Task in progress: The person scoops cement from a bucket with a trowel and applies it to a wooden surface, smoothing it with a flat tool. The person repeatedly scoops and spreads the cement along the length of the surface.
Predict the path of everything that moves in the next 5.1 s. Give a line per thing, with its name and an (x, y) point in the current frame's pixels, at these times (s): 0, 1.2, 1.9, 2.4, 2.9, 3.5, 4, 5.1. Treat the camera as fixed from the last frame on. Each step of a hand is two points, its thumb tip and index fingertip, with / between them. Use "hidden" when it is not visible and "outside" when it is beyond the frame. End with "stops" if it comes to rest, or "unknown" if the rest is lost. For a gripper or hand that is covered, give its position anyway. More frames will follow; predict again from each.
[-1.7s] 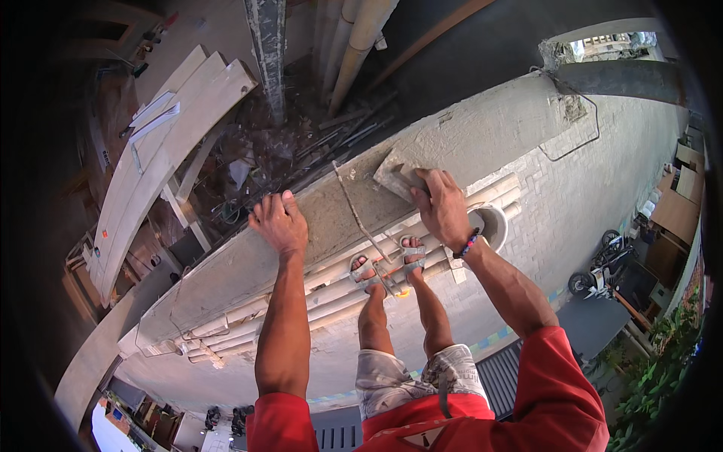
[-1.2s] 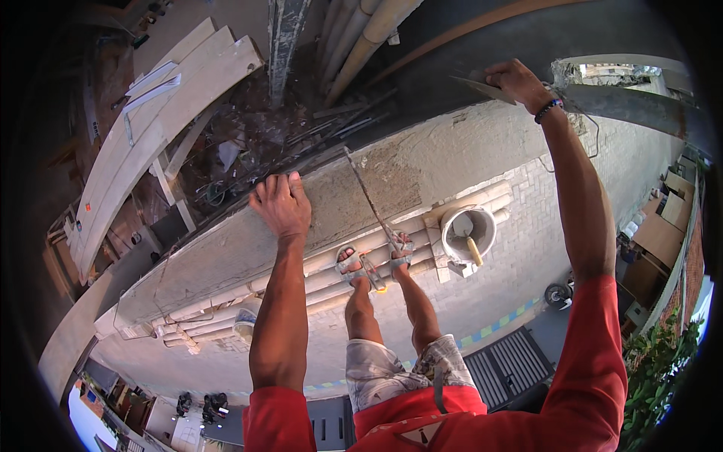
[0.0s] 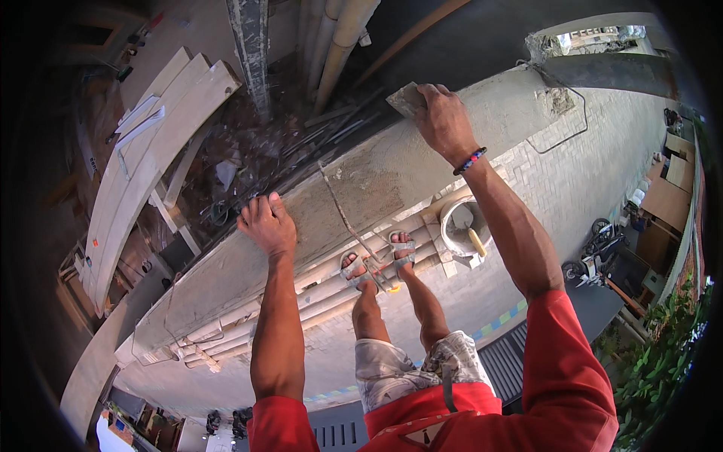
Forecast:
rectangular plastering float: (411, 103) (508, 99) (532, 120) (386, 209) (474, 64) (387, 136) (523, 90) (532, 112)
right hand: (424, 109)/(422, 88) (517, 106)/(524, 91) (538, 128)/(544, 116) (409, 213)/(408, 191) (477, 52)/(478, 51) (403, 116)/(390, 117) (530, 102)/(532, 90) (539, 119)/(538, 108)

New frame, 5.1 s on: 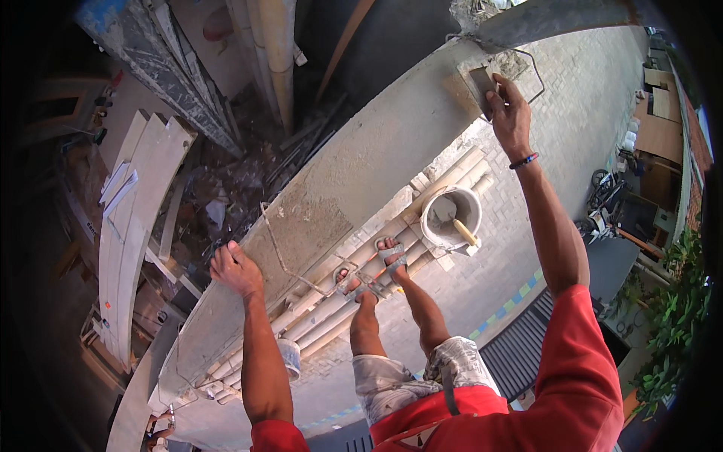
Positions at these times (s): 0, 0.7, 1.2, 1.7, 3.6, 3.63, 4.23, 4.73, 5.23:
rectangular plastering float: (480, 88) (432, 147) (352, 187) (455, 62) (383, 111) (393, 113) (330, 137) (365, 74) (315, 212)
right hand: (490, 93)/(486, 82) (451, 156)/(451, 135) (377, 196)/(370, 175) (461, 70)/(462, 57) (397, 109)/(384, 99) (408, 112)/(398, 100) (343, 143)/(332, 116) (376, 69)/(367, 44) (340, 208)/(325, 182)

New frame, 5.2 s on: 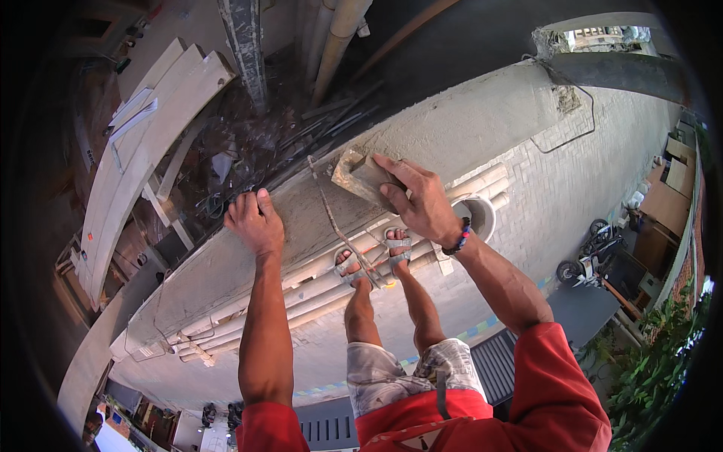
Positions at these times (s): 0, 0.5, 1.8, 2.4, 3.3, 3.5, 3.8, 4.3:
rectangular plastering float: (364, 180) (361, 163) (401, 147) (528, 84) (413, 201) (528, 170) (544, 146) (503, 165)
left hand: (263, 190)/(258, 197) (262, 190)/(256, 197) (258, 194)/(253, 199) (259, 191)/(254, 196) (255, 191)/(250, 198) (250, 192)/(244, 199) (245, 190)/(240, 198) (243, 189)/(237, 198)
right hand: (391, 183)/(383, 153) (386, 180)/(377, 150) (424, 158)/(414, 133) (534, 92)/(538, 74) (433, 216)/(430, 185) (536, 178)/(537, 162) (550, 154)/(550, 143) (511, 176)/(513, 160)

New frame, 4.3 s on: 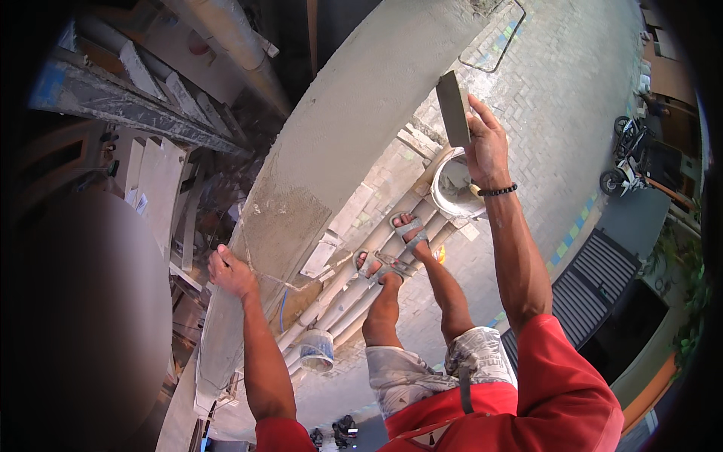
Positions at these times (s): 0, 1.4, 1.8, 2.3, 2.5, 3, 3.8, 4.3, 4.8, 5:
rectangular plastering float: (453, 108) (408, 191) (368, 137) (416, 124) (332, 190) (377, 140) (420, 83) (476, 80) (362, 153) (328, 239)
right hand: (466, 116)/(464, 97) (427, 202)/(424, 186) (392, 151)/(385, 128) (427, 134)/(436, 115) (353, 210)/(345, 188) (391, 153)/(400, 133) (435, 91)/(441, 72) (486, 86)/(488, 73) (382, 168)/(382, 145) (355, 246)/(343, 223)

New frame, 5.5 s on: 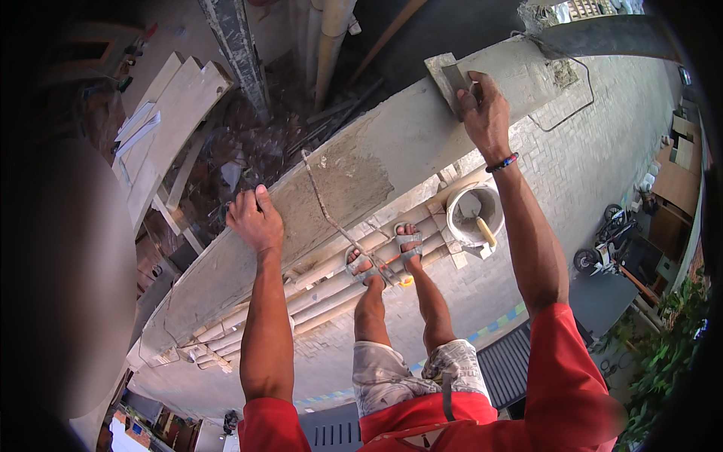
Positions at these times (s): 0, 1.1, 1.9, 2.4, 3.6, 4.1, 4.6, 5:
rectangular plastering float: (450, 84) (533, 119) (479, 116) (507, 61) (488, 35) (521, 33) (487, 85) (518, 57)
right hand: (463, 91)/(470, 76) (541, 127)/(546, 117) (493, 133)/(497, 118) (516, 68)/(521, 58) (496, 31)/(487, 22) (532, 36)/(528, 23) (504, 84)/(496, 69) (527, 65)/(528, 51)

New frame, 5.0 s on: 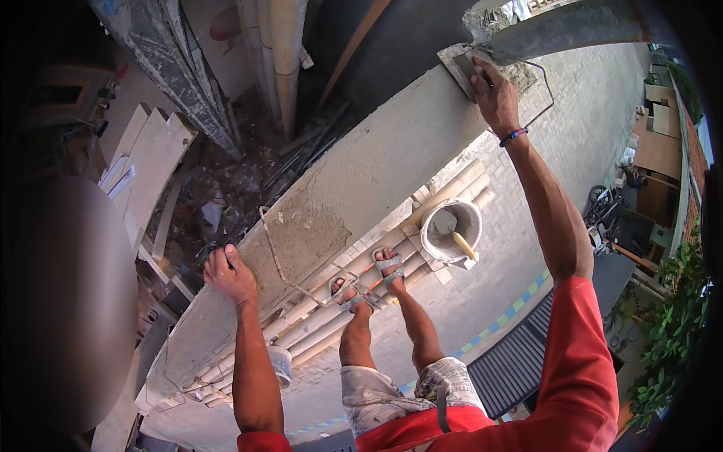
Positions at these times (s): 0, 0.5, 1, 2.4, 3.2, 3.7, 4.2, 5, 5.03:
rectangular plastering float: (463, 70) (464, 74) (403, 116) (300, 166) (347, 170) (274, 173) (349, 150) (325, 210) (349, 188)
right hand: (473, 77)/(473, 61) (476, 81)/(476, 63) (422, 125)/(422, 104) (292, 153)/(293, 159) (369, 166)/(353, 148) (290, 177)/(276, 161) (369, 156)/(359, 132) (359, 212)/(345, 184) (385, 193)/(378, 165)

